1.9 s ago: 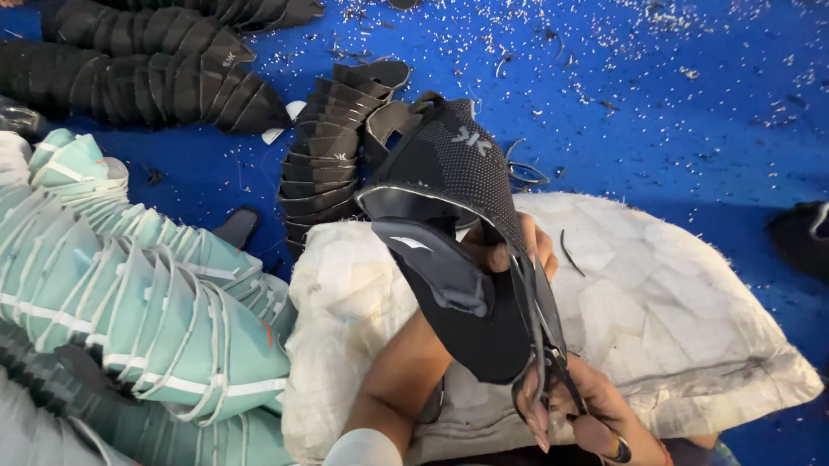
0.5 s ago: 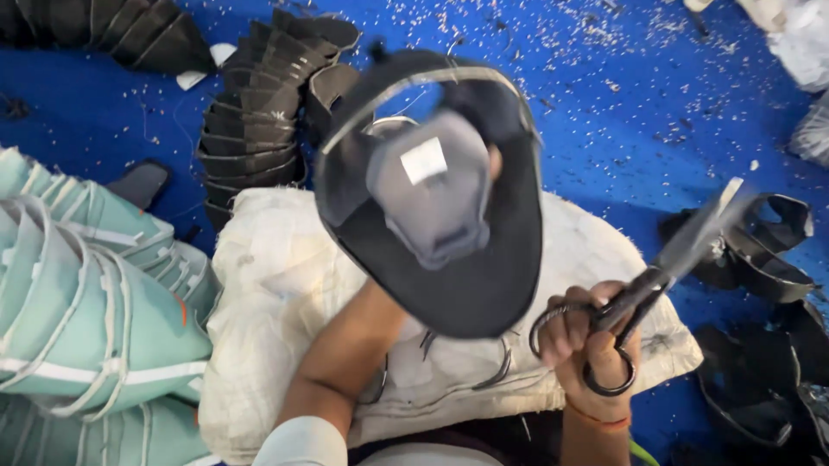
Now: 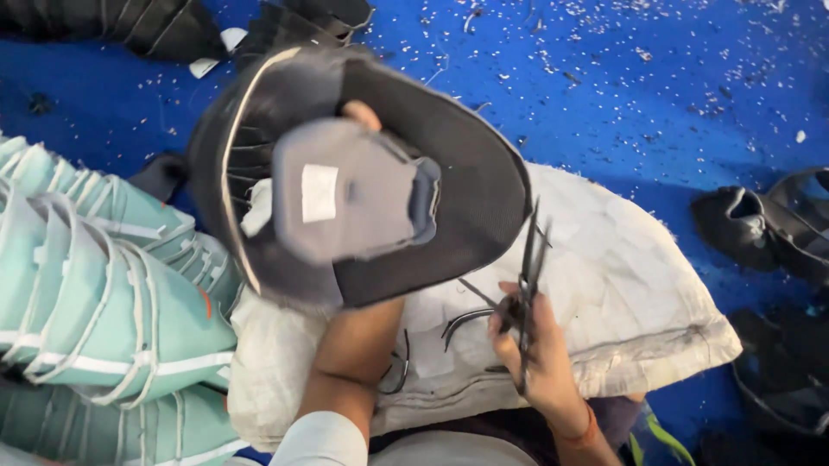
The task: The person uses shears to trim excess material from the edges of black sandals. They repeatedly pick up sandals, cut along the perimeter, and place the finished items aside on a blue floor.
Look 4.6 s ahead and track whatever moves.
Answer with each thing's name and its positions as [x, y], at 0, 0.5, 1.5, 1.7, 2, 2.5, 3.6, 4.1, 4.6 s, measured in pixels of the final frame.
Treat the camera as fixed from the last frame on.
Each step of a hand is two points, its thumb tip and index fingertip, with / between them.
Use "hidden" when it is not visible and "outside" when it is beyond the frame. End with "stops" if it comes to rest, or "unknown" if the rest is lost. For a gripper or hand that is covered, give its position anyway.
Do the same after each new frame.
black-handled shears: [527, 295] [543, 270] [552, 265] [563, 269] [557, 258] [711, 262] hidden hidden hidden
black shoe upper with grey tongue: [363, 181] [347, 268] [340, 261] [333, 264] [341, 257] [568, 201] [546, 311] hidden hidden
left hand: [334, 168]/[370, 150] [328, 141]/[297, 128] [433, 223]/[429, 205] [462, 217]/[462, 199] [497, 207]/[499, 187] [514, 184]/[509, 132] [606, 271]/[594, 246] outside [454, 150]/[446, 123]
right hand: [496, 330]/[506, 288] [502, 299]/[554, 274] [527, 296]/[562, 276] [532, 301]/[569, 268] [538, 294]/[569, 272] [651, 283]/[661, 240] unknown

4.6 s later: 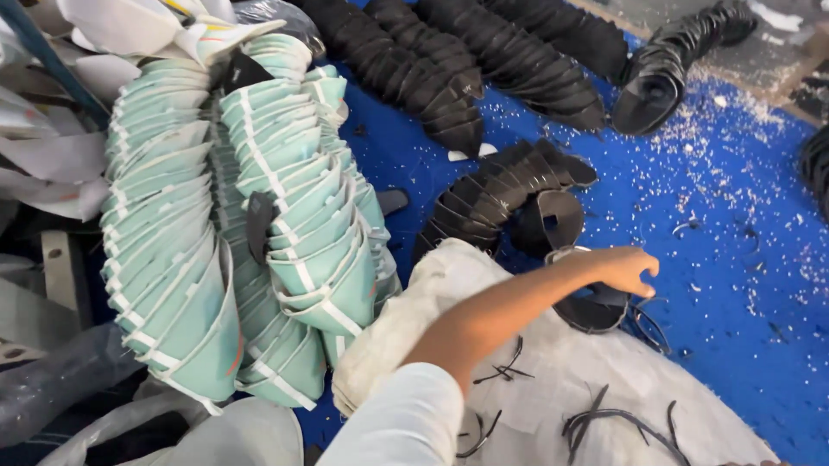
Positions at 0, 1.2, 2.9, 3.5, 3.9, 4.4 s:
black-handled shears: hidden outside [727, 374] [739, 357] [715, 358] [753, 385]
black shoe upper with blue-grey lining: [591, 300] [743, 430] [670, 345] [643, 322] [593, 349] [625, 350]
left hand: [650, 297]/[653, 274] [650, 455]/outside [601, 358]/[586, 341] [660, 307]/[651, 293] [669, 295]/[670, 294] [671, 295]/[686, 306]
right hand: outside/[814, 453] outside [704, 369]/[721, 369] [687, 391]/[700, 393] [668, 387]/[685, 387] [711, 390]/[734, 387]

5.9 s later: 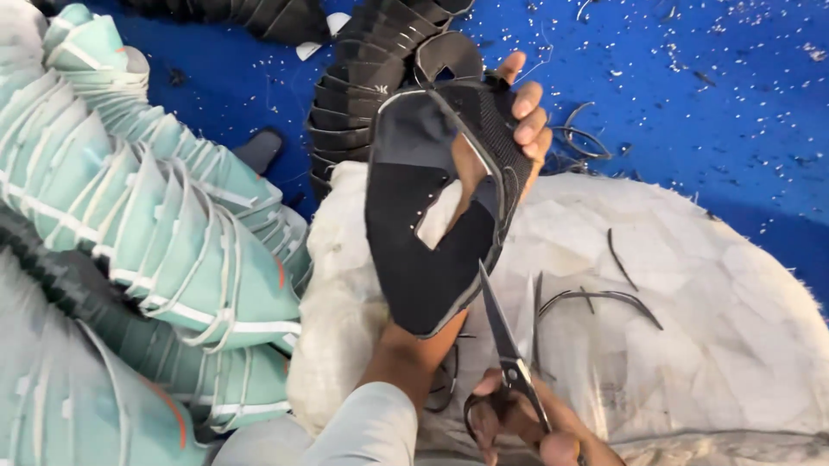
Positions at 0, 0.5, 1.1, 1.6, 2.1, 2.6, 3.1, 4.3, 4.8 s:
black-handled shears: [514, 373] [523, 348] [518, 337] [529, 331] [532, 337] [545, 340] [556, 351] [544, 352] [551, 350]
black shoe upper with blue-grey lining: [443, 201] [454, 226] [449, 221] [465, 225] [478, 226] [483, 230] [448, 239] [438, 249] [447, 245]
left hand: [476, 99]/[519, 60] [485, 142]/[549, 94] [484, 139]/[560, 96] [532, 154]/[597, 132] [556, 164]/[622, 160] [570, 169]/[633, 177] [528, 162]/[558, 126] [551, 209]/[560, 224] [549, 225]/[574, 239]
right hand: [571, 433]/[483, 378] [550, 422]/[495, 365] [517, 412]/[502, 368] [523, 412]/[516, 375] [550, 424]/[514, 369] [565, 411]/[520, 363] [564, 415]/[535, 373] [554, 425]/[524, 384] [564, 425]/[531, 378]

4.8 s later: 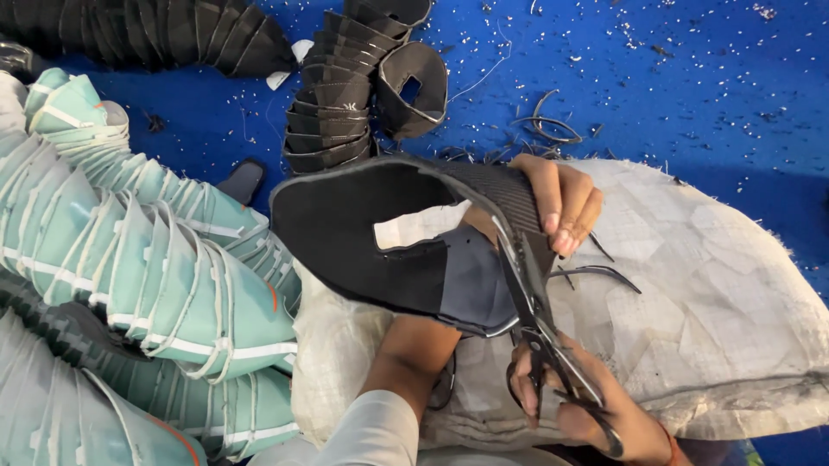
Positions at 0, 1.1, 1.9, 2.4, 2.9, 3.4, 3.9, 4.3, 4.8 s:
black-handled shears: [532, 337] [553, 335] [551, 340] [561, 326] [588, 322] [596, 320] [670, 299] [616, 308] [629, 333]
black shoe upper with blue-grey lining: [414, 242] [399, 234] [402, 219] [403, 204] [406, 203] [418, 195] [431, 169] [445, 172] [477, 180]
left hand: [511, 213]/[539, 224] [478, 184]/[530, 191] [506, 182]/[544, 209] [505, 176]/[545, 204] [527, 201]/[573, 215] [546, 196]/[564, 222] [532, 203]/[582, 221] [572, 205]/[586, 199] [613, 194]/[628, 185]
right hand: [549, 410]/[517, 366] [575, 401]/[541, 363] [570, 388]/[531, 363] [549, 390]/[547, 363] [611, 394]/[565, 356] [624, 392]/[572, 352] [636, 381]/[611, 331] [695, 388]/[584, 349] [710, 418]/[591, 365]

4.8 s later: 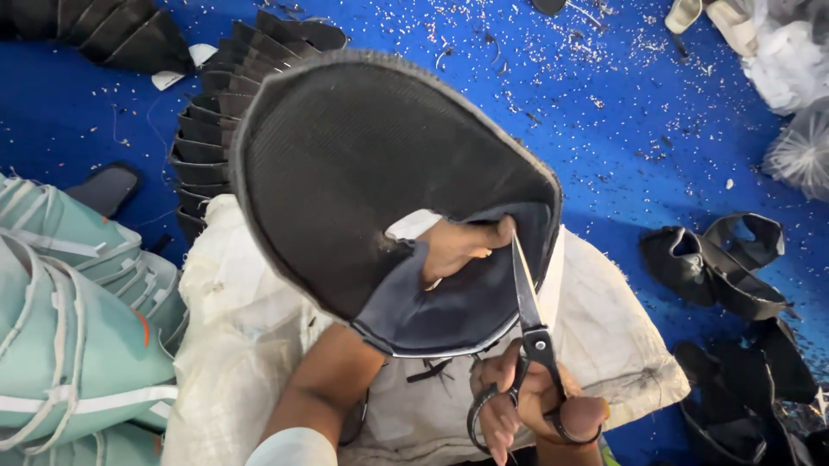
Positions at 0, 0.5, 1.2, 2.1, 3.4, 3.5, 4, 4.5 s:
black-handled shears: [538, 344] [554, 349] [551, 329] [536, 281] [590, 275] [639, 273] [650, 265] [587, 279]
black shoe upper with blue-grey lining: [395, 207] [398, 212] [421, 210] [452, 208] [483, 205] [549, 239] [526, 245] [526, 188]
left hand: [516, 227]/[521, 222] [514, 224]/[524, 215] [516, 221]/[530, 228] [508, 224]/[498, 189] [486, 198]/[468, 185] [484, 197]/[479, 166] [519, 237]/[539, 196] [566, 218]/[549, 161]
right hand: [605, 406]/[507, 377] [598, 410]/[525, 378] [566, 394]/[526, 357] [503, 307]/[526, 279] [543, 294]/[556, 271] [589, 297]/[581, 263] [573, 283]/[607, 252] [561, 329]/[551, 274]

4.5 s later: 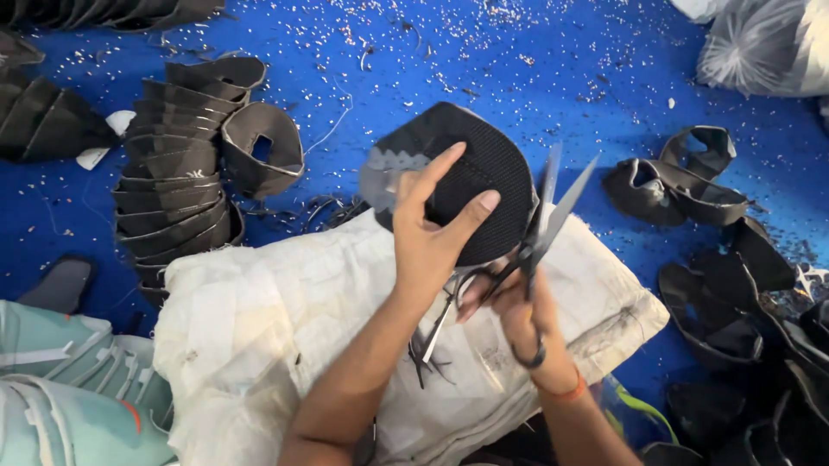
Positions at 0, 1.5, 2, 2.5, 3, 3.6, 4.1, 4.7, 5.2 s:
black-handled shears: [531, 252] [518, 262] [513, 278] [524, 273] [537, 260] [671, 206] [554, 238] [697, 176] [442, 194]
black shoe upper with blue-grey lining: [451, 181] [418, 163] [421, 156] [446, 164] [425, 175] [503, 212] [467, 155] [547, 161] [328, 190]
left hand: [495, 201]/[466, 151] [487, 205]/[423, 129] [491, 216]/[416, 142] [501, 232]/[441, 161] [482, 210]/[423, 155] [525, 263]/[504, 164] [489, 215]/[444, 146] [484, 204]/[484, 169] [356, 146]/[377, 148]
right hand: [517, 307]/[501, 255] [506, 329]/[488, 267] [496, 342]/[474, 287] [501, 336]/[482, 279] [488, 317]/[496, 279] [568, 238]/[601, 220] [504, 274]/[520, 242] [574, 195]/[620, 142] [417, 245]/[433, 219]

